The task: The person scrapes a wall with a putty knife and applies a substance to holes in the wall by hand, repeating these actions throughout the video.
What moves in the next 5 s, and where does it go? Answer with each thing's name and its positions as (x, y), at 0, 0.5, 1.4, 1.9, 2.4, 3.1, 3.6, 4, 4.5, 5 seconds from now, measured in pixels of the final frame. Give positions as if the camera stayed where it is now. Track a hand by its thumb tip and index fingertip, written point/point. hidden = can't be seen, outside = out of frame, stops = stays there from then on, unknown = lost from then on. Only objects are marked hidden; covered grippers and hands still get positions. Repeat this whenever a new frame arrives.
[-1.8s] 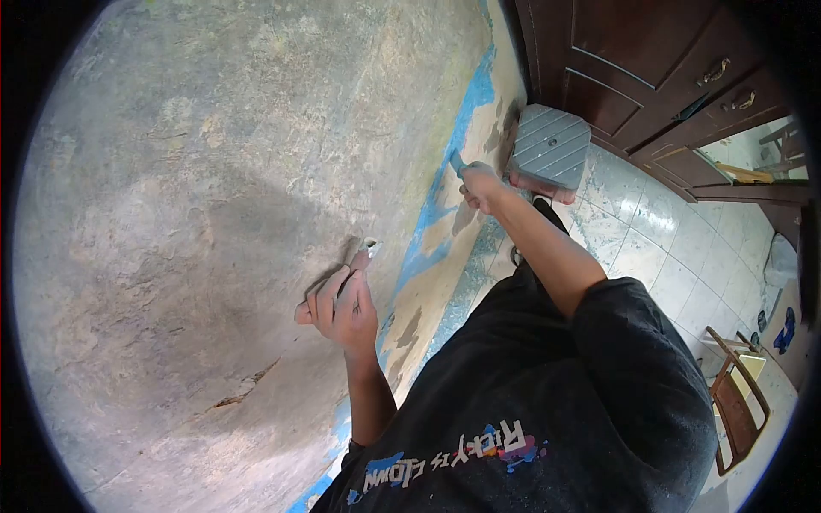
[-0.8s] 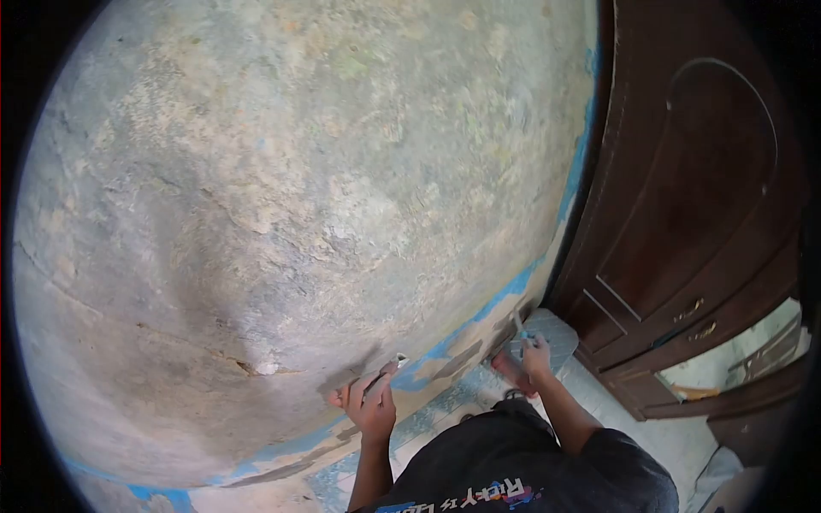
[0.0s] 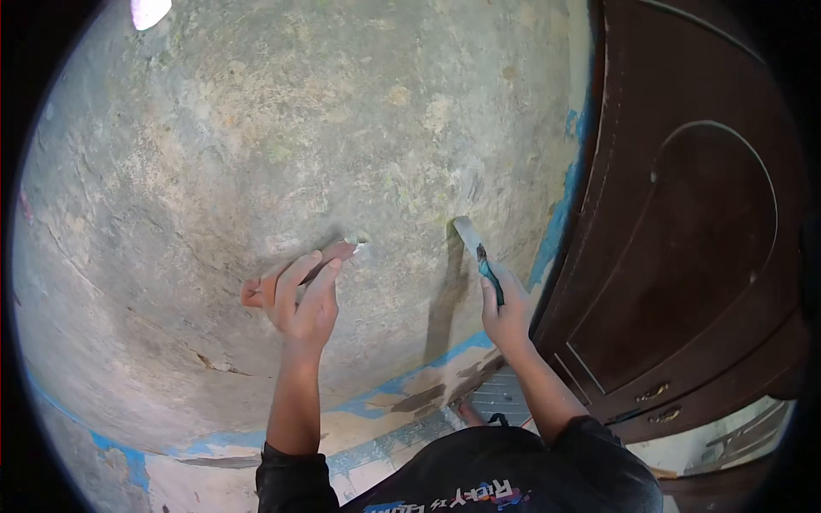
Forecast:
putty knife with teal handle: (481, 255) (444, 144) (433, 110) (422, 118) (390, 92) (377, 53) (375, 63) (371, 52) (361, 27) (340, 8)
rusty metal scraper with hollow handle: (327, 258) (287, 154) (290, 86) (285, 86) (250, 98) (226, 114) (225, 116) stops
left hand: (325, 263)/(339, 266) (275, 171)/(290, 152) (265, 110)/(285, 84) (267, 109)/(284, 86) (238, 127)/(251, 101) (217, 146)/(224, 118) (215, 147)/(221, 116) (217, 141)/(221, 113) (218, 150)/(222, 121) (217, 149)/(218, 122)
right hand: (487, 281)/(492, 261) (465, 177)/(461, 144) (456, 145)/(451, 115) (449, 150)/(443, 124) (418, 123)/(411, 94) (404, 92)/(398, 58) (401, 94)/(396, 64) (397, 82)/(394, 56) (391, 55)/(393, 39) (370, 31)/(377, 20)

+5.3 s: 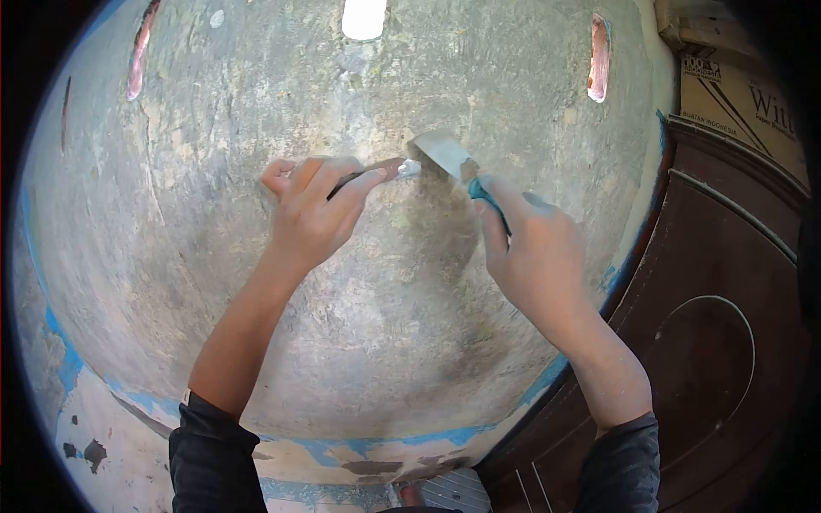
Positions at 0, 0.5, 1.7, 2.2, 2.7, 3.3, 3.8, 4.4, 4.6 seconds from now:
putty knife with teal handle: (468, 173) (400, 156) (353, 118) (353, 118) (358, 124) (353, 121) (359, 122) (357, 117) (364, 119)
rusty metal scraper with hollow handle: (375, 171) (269, 164) (210, 159) stops
left hand: (357, 189)/(376, 176) (253, 187)/(264, 169) (202, 176)/(206, 158) (202, 180)/(203, 159) stops
right hand: (488, 207)/(491, 196) (418, 191)/(422, 175) (357, 143)/(373, 129) (356, 150)/(374, 132) (360, 157)/(380, 139) (356, 151)/(375, 135) (362, 153)/(380, 133) (356, 146)/(377, 131) (366, 146)/(386, 134)

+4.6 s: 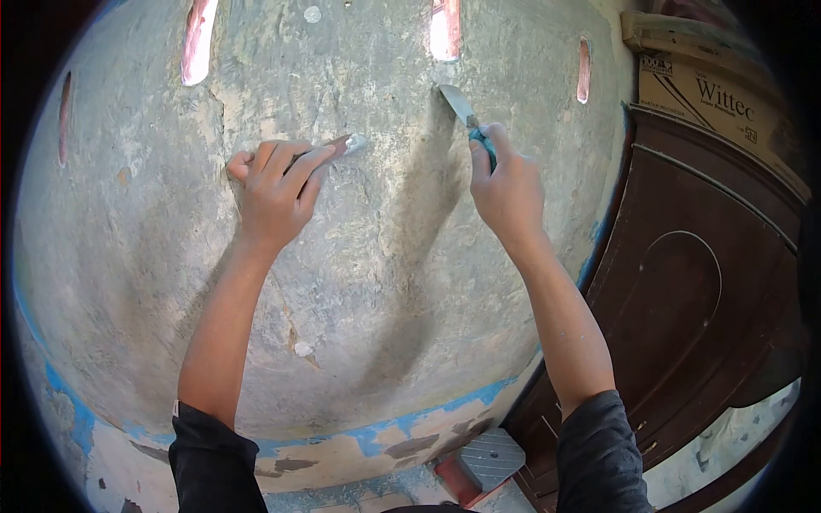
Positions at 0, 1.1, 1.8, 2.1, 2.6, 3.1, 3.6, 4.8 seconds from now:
putty knife with teal handle: (472, 126) (454, 426) (422, 437) (417, 449) (438, 434) (439, 433) (439, 427) (421, 432)
rusty metal scraper with hollow handle: (328, 150) (406, 400) (380, 406) (378, 409) (390, 387) (390, 360) (397, 380) (393, 383)
left hand: (310, 172)/(328, 151) (404, 410)/(406, 401) (369, 411)/(379, 410) (372, 411)/(380, 414) (382, 391)/(390, 391) (392, 366)/(386, 359) (393, 381)/(400, 382) (388, 383)/(398, 387)
right hand: (480, 145)/(485, 137) (457, 423)/(455, 429) (425, 436)/(421, 439) (421, 444)/(417, 447) (438, 433)/(433, 435) (440, 437)/(437, 439) (435, 434)/(438, 431) (419, 438)/(421, 436)

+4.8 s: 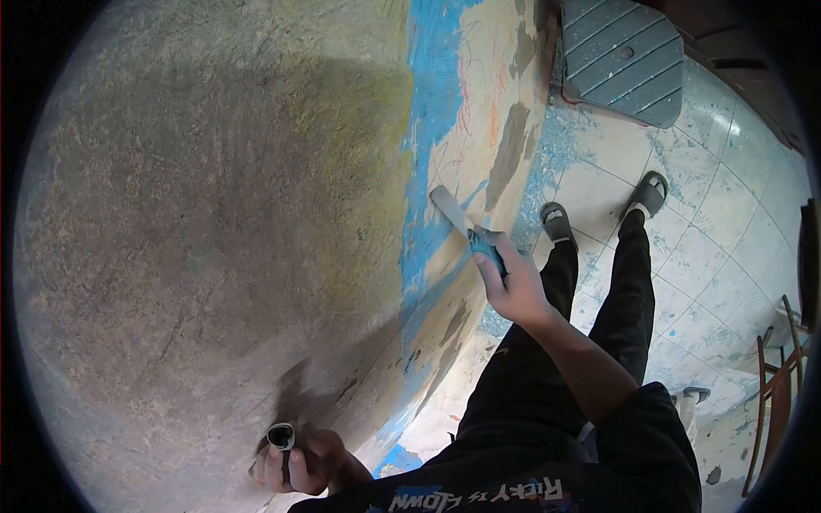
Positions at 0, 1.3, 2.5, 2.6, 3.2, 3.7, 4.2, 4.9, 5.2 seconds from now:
putty knife with teal handle: (471, 233) (471, 239) (474, 210) (474, 218) (475, 221) (476, 212) (477, 216) (475, 208) (476, 201)
rusty metal scraper with hollow handle: (285, 426) (282, 418) (274, 412) (274, 414) (276, 417) (276, 420) stops
right hand: (479, 257)/(480, 238) (481, 259)/(481, 238) (484, 233)/(484, 216) (482, 244)/(482, 226) (480, 241)/(482, 218) (487, 241)/(490, 225) (486, 234)/(490, 219) (484, 238)/(487, 218) (485, 228)/(488, 207)

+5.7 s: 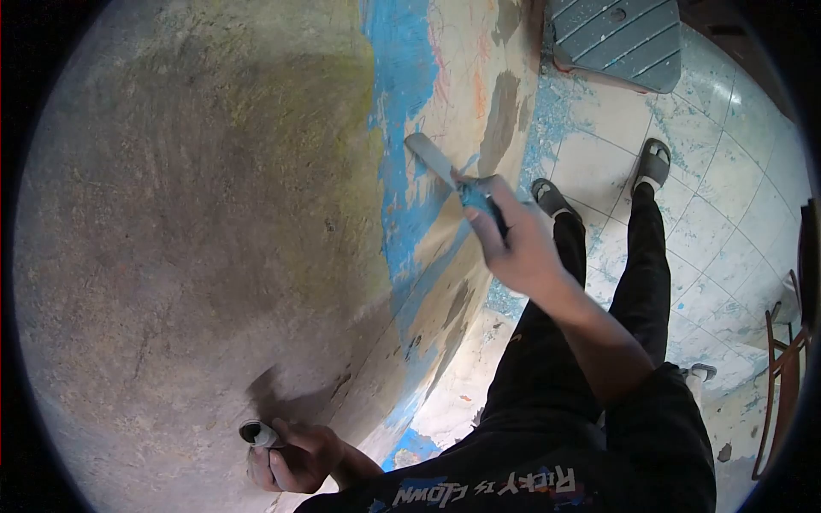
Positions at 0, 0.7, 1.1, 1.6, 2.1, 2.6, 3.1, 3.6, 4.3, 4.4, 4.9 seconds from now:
putty knife with teal handle: (460, 185) (459, 172) (461, 169) (462, 172) (460, 140) (455, 192) (457, 179) (453, 222) (457, 194) (455, 220) (451, 229)
right hand: (472, 216)/(476, 197) (470, 205)/(475, 183) (473, 205)/(474, 179) (469, 202)/(473, 178) (472, 174)/(476, 147) (467, 219)/(472, 197) (466, 207)/(464, 179) (464, 250)/(469, 231) (469, 229)/(468, 204) (469, 244)/(469, 216) (462, 250)/(463, 226)

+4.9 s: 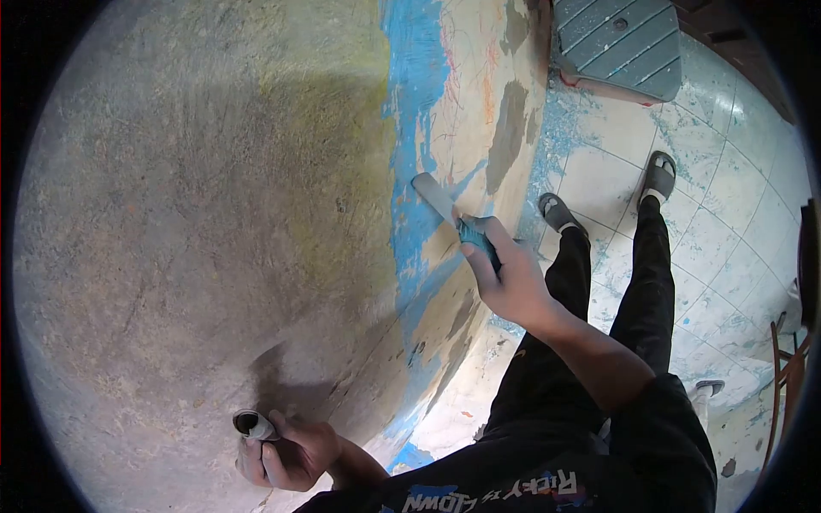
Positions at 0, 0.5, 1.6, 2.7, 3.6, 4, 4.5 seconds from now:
putty knife with teal handle: (459, 223) (462, 237) (458, 188) (452, 244) (457, 165) (457, 221) (455, 189)
rusty metal scraper with hollow handle: (257, 419) (254, 423) (257, 436) (264, 439) (258, 434) stops
right hand: (470, 244)/(471, 220) (469, 262)/(475, 246) (464, 229)/(465, 203) (460, 268)/(460, 241) (463, 192)/(467, 170) (466, 247)/(467, 222) (468, 220)/(460, 180)

